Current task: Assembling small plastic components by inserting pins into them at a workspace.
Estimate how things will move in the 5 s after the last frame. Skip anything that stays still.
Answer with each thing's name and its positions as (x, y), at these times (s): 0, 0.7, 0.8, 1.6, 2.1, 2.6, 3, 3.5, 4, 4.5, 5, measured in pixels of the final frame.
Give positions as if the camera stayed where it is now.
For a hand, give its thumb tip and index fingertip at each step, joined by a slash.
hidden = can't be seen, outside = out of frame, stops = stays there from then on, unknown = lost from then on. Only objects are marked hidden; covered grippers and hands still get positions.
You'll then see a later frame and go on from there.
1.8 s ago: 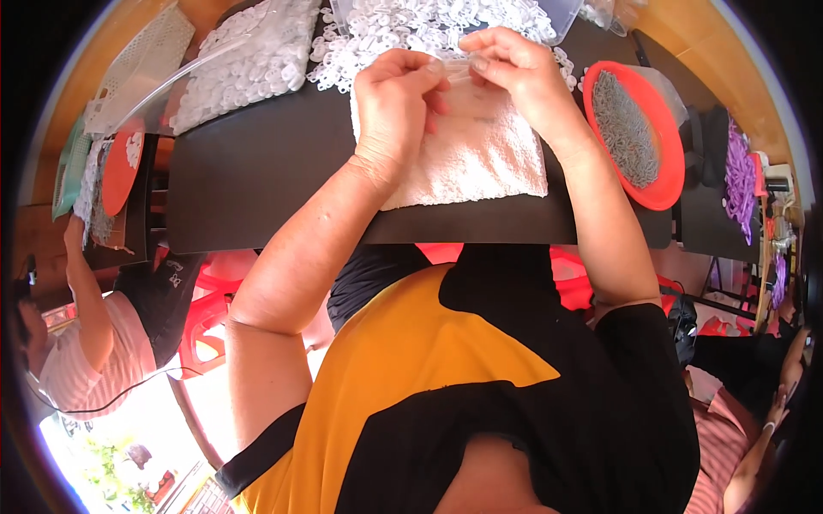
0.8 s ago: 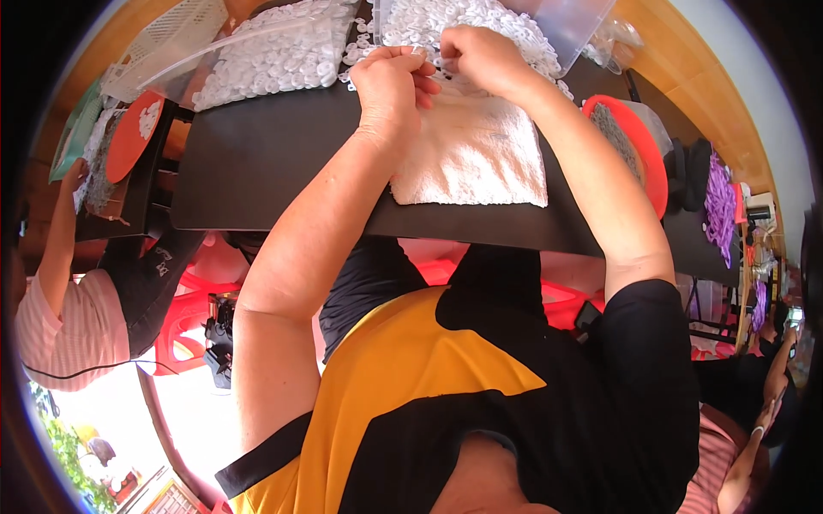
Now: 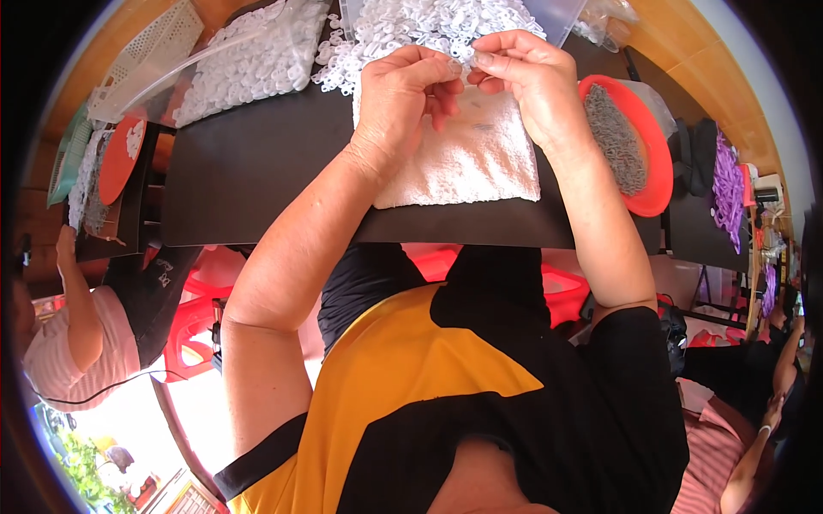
small white plastic component: (462, 63) (457, 65) (461, 65) (472, 78) (479, 85) (479, 96) (478, 93) (476, 100) (471, 102) outside (360, 26)
left hand: (451, 65)/(453, 71) (449, 66)/(450, 70) (454, 67)/(453, 69) (480, 92)/(470, 64) (486, 99)/(475, 71) (501, 116)/(487, 82) (495, 112)/(481, 86) (494, 125)/(473, 89) (490, 120)/(472, 92) outside (350, 27)/(355, 10)
right hand: (485, 55)/(476, 48) (476, 60)/(469, 52) (480, 60)/(471, 51) (490, 74)/(479, 82) (492, 75)/(487, 96) (494, 82)/(481, 106) (492, 81)/(479, 101) (489, 83)/(483, 108) (484, 91)/(479, 111) (510, 80)/(502, 76) (489, 97)/(488, 98)

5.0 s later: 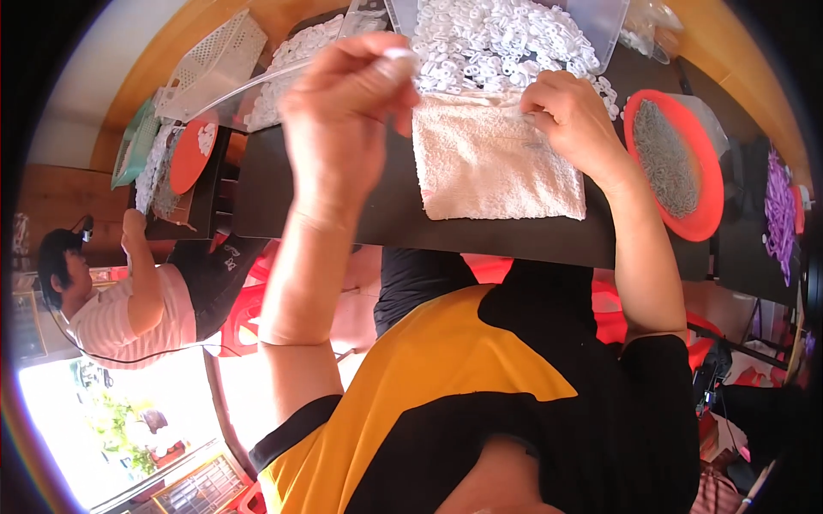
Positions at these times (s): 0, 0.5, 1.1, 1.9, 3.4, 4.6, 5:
small white plastic component: (399, 57) (458, 105) (475, 126) (502, 127) hidden hidden hidden
left hand: (390, 58)/(393, 41) (455, 120)/(440, 93) (477, 141)/(462, 115) (492, 127)/(507, 131) (300, 5)/outside (528, 63)/(531, 81) (527, 51)/(531, 69)
right hand: (536, 112)/(535, 113) (533, 108)/(527, 102) (528, 111)/(519, 102) (520, 125)/(500, 116) (529, 117)/(523, 116) (559, 80)/(566, 76) (558, 72)/(561, 69)

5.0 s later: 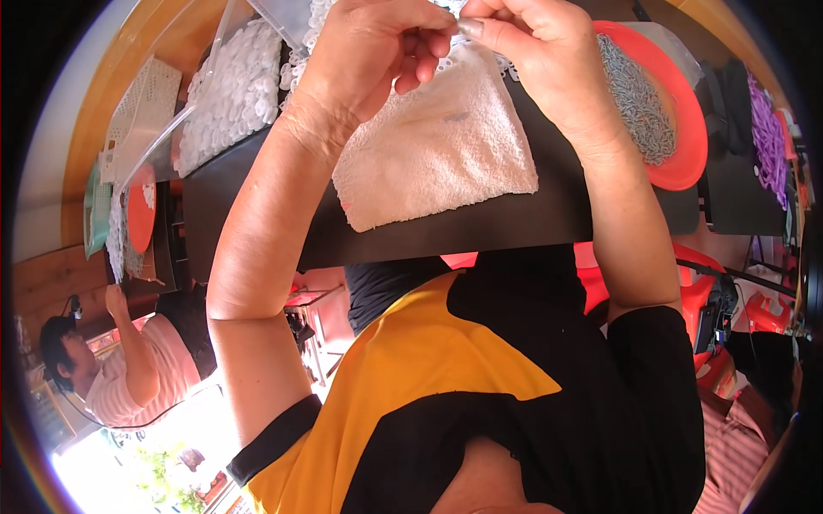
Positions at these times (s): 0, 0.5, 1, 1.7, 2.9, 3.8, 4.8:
small white plastic component: (459, 24) (458, 53) (437, 46) (428, 63) (418, 61) (418, 64) (417, 72)
left hand: (431, 10)/(440, 30) (449, 65)/(446, 60) (432, 60)/(423, 58) (434, 76)/(429, 73) (412, 68)/(414, 66) (419, 70)/(420, 75) (419, 81)/(421, 86)
right hand: (472, 25)/(475, 20) (469, 55)/(469, 59) (452, 47)/(449, 51) (437, 59)/(435, 55) (439, 64)/(439, 57) (447, 68)/(432, 60) (444, 82)/(436, 77)

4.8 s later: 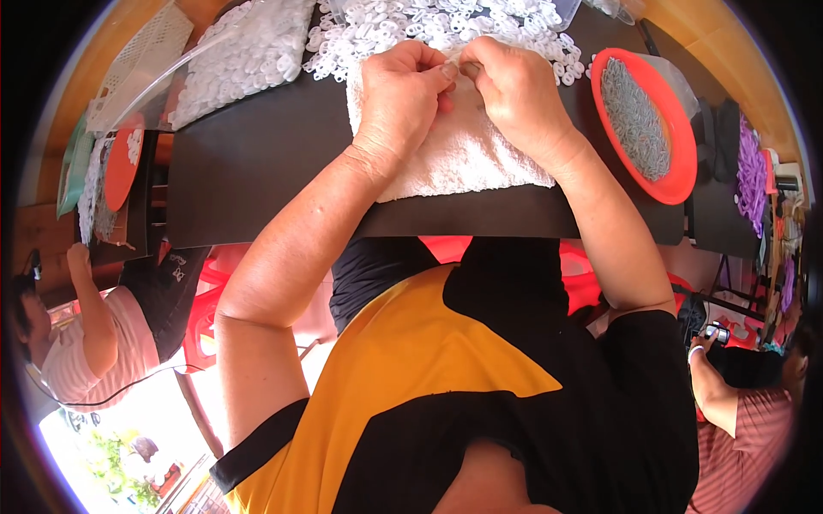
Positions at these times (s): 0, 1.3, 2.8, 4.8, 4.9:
small white plastic component: (453, 59) (416, 32) (429, 41) (466, 58) (470, 60)
left hand: (453, 68)/(453, 73) (413, 37)/(412, 41) (426, 43)/(426, 46) (477, 73)/(460, 43) (480, 77)/(463, 46)
right hand: (476, 73)/(470, 68) (460, 16)/(451, 10) (513, 65)/(500, 59) (481, 39)/(464, 23) (482, 40)/(465, 27)

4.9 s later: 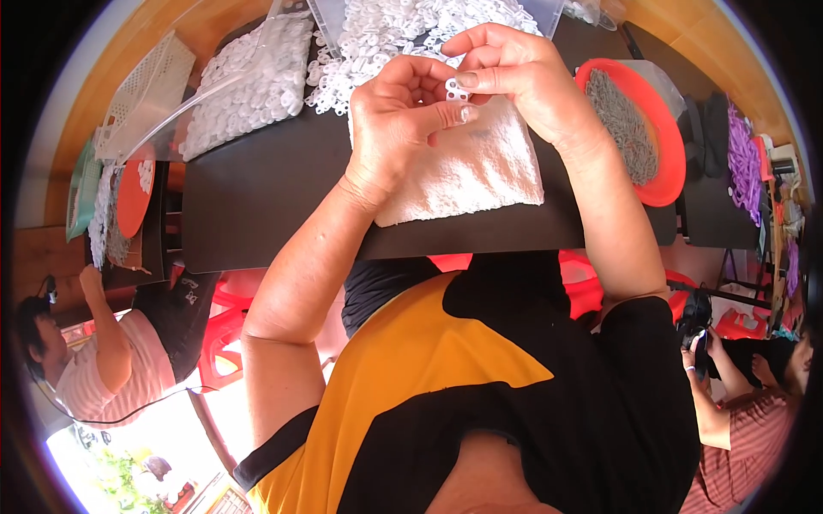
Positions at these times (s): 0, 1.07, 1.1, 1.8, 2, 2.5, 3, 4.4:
small white plastic component: (457, 90) (446, 97) (445, 95) (443, 104) (443, 106) (452, 98) (444, 101) hidden
left hand: (467, 106)/(450, 76) (471, 114)/(449, 89) (471, 113)/(449, 88) (470, 121)/(439, 101) (468, 121)/(437, 103) (471, 115)/(445, 87) (470, 123)/(443, 91) (450, 126)/(445, 114)
right hand: (466, 70)/(450, 58) (453, 85)/(454, 108) (453, 83)/(454, 105) (452, 89)/(447, 109) (450, 91)/(448, 114) (466, 75)/(458, 93) (458, 91)/(459, 107) (487, 100)/(484, 99)

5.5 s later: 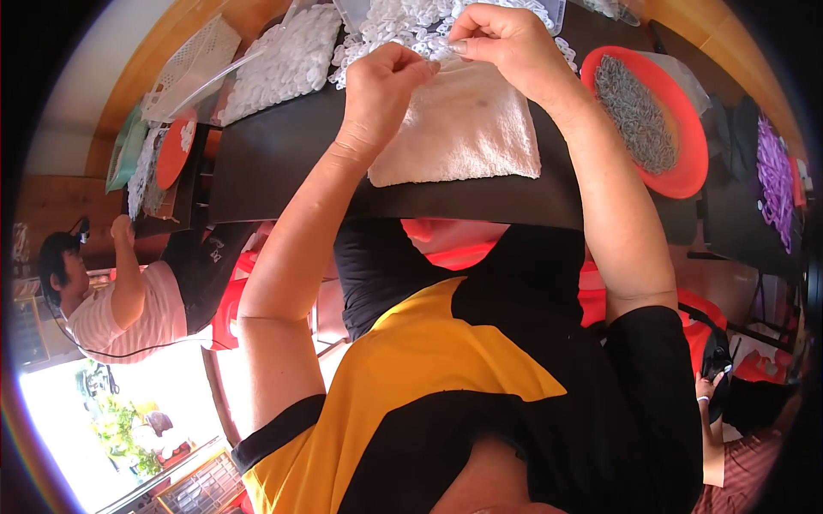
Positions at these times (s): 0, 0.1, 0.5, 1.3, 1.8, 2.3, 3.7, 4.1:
left hand: (429, 68)/(423, 73) (431, 80)/(420, 77) (438, 53)/(430, 43) (422, 82)/(416, 76) (426, 93)/(422, 85) (428, 91)/(421, 88) (444, 55)/(445, 63) (442, 60)/(442, 65)
right hand: (458, 50)/(453, 46) (459, 60)/(460, 58) (466, 48)/(467, 53) (464, 50)/(461, 54) (462, 56)/(461, 60) (455, 61)/(458, 65) (467, 51)/(462, 46) (461, 56)/(451, 49)

